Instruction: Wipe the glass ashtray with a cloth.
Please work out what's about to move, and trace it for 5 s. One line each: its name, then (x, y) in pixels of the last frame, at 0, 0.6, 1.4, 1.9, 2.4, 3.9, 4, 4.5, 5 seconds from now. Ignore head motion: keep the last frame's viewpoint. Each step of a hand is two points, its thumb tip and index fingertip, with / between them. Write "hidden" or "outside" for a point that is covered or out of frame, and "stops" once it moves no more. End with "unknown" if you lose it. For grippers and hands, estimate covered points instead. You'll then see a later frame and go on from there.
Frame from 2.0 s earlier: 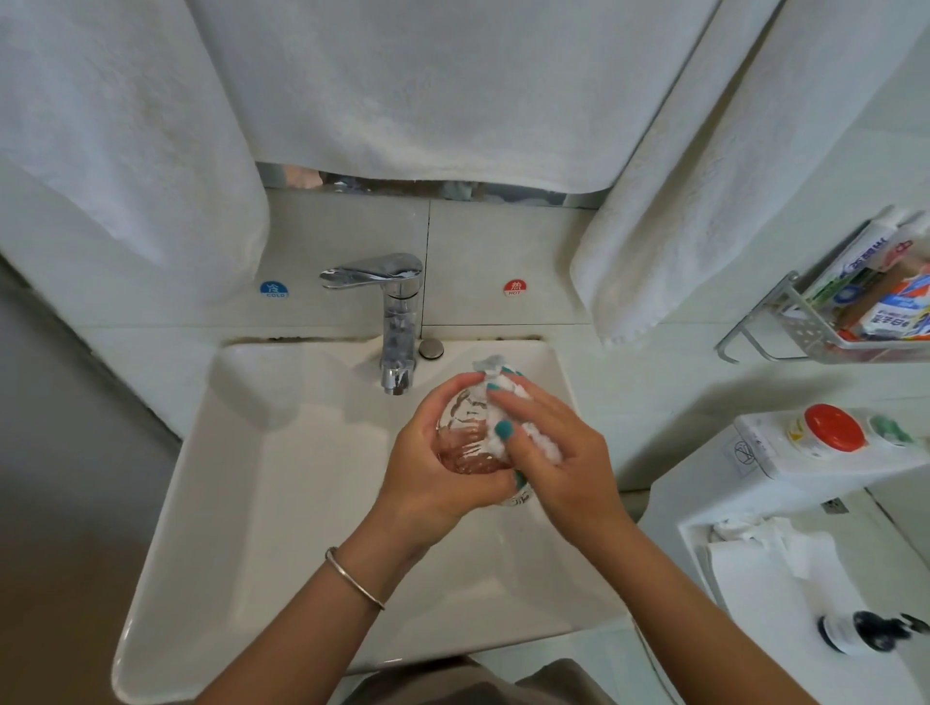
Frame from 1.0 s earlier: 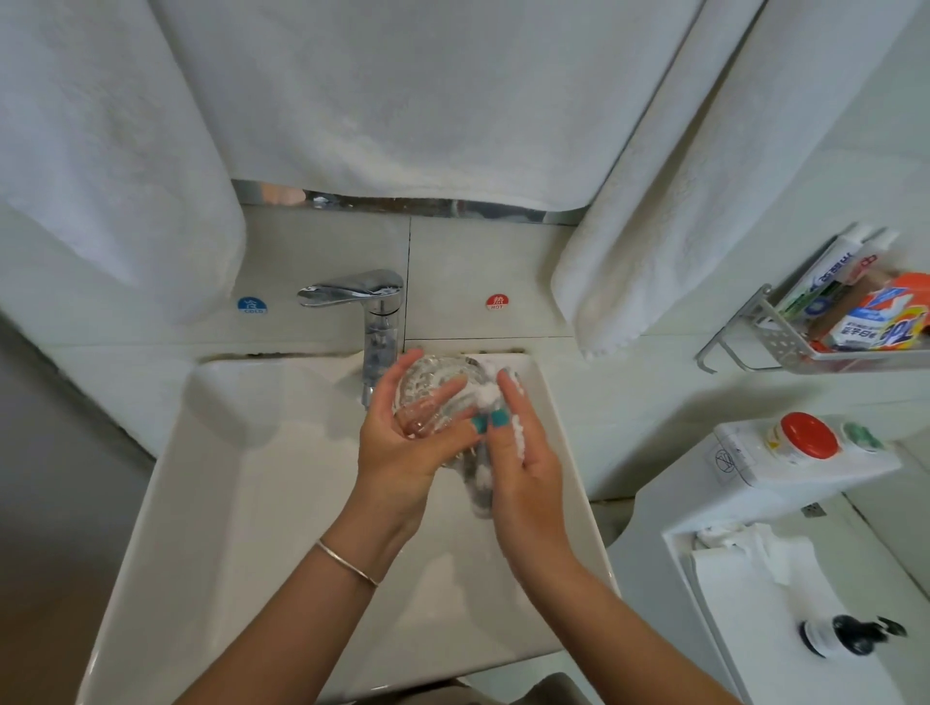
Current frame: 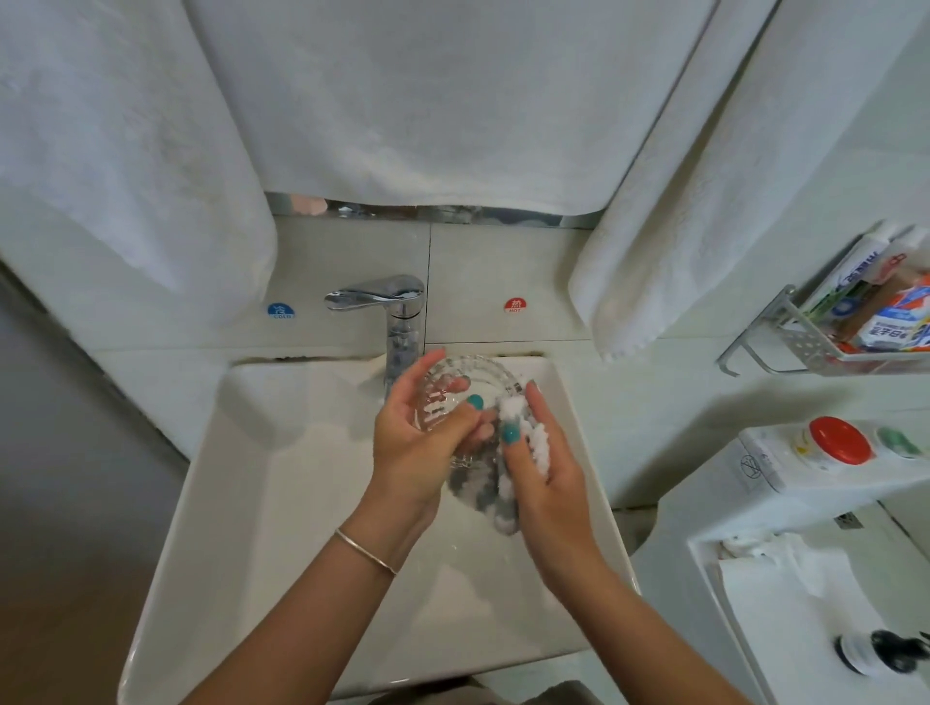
clear glass ashtray: (468, 410) (460, 408) (488, 443) (497, 422) (499, 449) (477, 441) (475, 445) (489, 467) (496, 485)
gray and white striped cloth: (510, 456) (501, 447) (540, 429) (552, 427) (557, 447) (578, 427) (559, 430) (511, 444) (514, 468)
left hand: (483, 411)/(452, 354) (476, 408)/(428, 360) (500, 450)/(473, 433) (511, 437)/(469, 390) (511, 421)/(494, 410) (506, 510)/(462, 402) (502, 510)/(456, 402) (529, 527)/(491, 410) (520, 559)/(498, 437)
right hand: (505, 431)/(518, 383) (482, 423)/(498, 383) (526, 401)/(536, 368) (532, 429)/(548, 373) (523, 457)/(537, 398) (565, 440)/(568, 382) (569, 435)/(560, 366) (495, 456)/(497, 425) (514, 484)/(506, 461)

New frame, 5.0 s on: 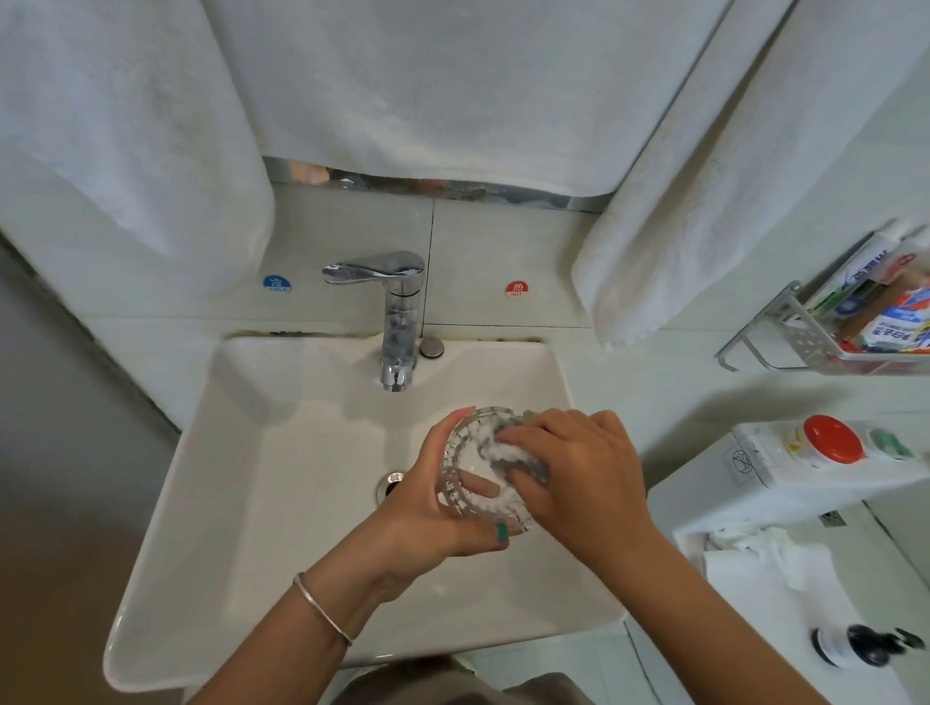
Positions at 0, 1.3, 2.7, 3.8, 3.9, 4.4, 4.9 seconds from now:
clear glass ashtray: (490, 468) (478, 456) (457, 490) (464, 493) stops
gray and white striped cloth: (509, 452) (532, 430) (494, 487) (530, 409) (537, 424) stops
left hand: (511, 542)/(494, 420) (495, 515)/(476, 408) (451, 513)/(436, 460) (484, 411)/(470, 366) (484, 429)/(478, 385) (506, 432)/(514, 414) (459, 445)/(467, 440)
right hand: (508, 468)/(501, 445) (540, 435)/(530, 383) (492, 494)/(499, 476) (585, 413)/(597, 388) (597, 423)/(603, 393) (600, 423)/(595, 408) (571, 432)/(562, 412)

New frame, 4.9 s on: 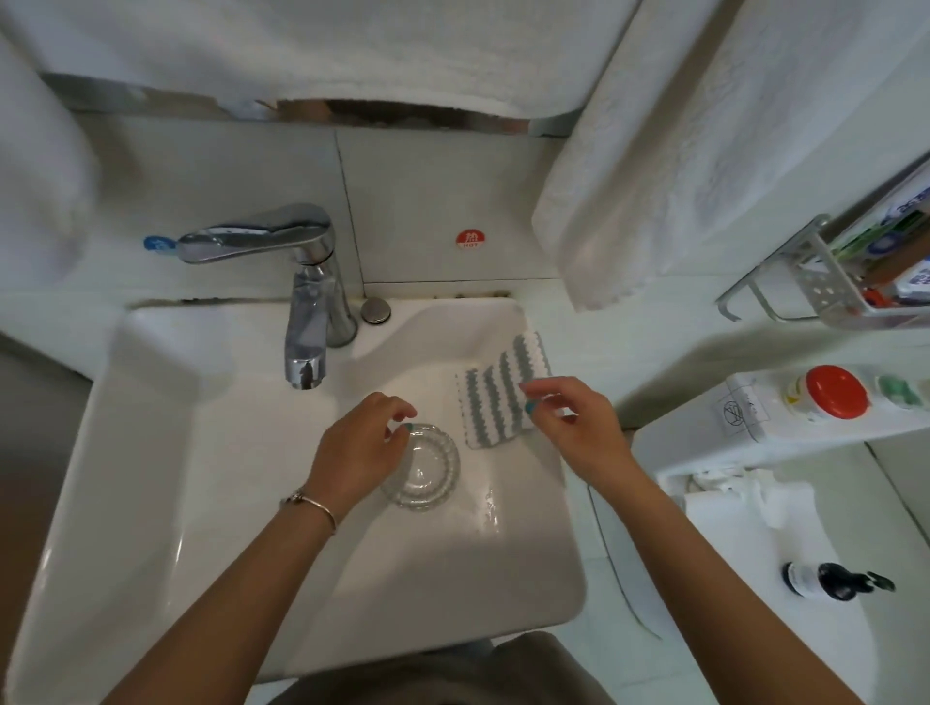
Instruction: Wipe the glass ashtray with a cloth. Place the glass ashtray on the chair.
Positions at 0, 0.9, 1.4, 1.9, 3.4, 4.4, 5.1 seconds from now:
clear glass ashtray: (420, 467) (417, 465) (353, 491) (223, 628) hidden hidden hidden
left hand: (407, 424)/(417, 419) (381, 522)/(370, 447) (344, 571)/(324, 441) outside/(127, 600) unknown
right hand: (533, 410)/(522, 390) (400, 525)/(431, 428) (327, 566)/(353, 433) outside/(190, 540) unknown

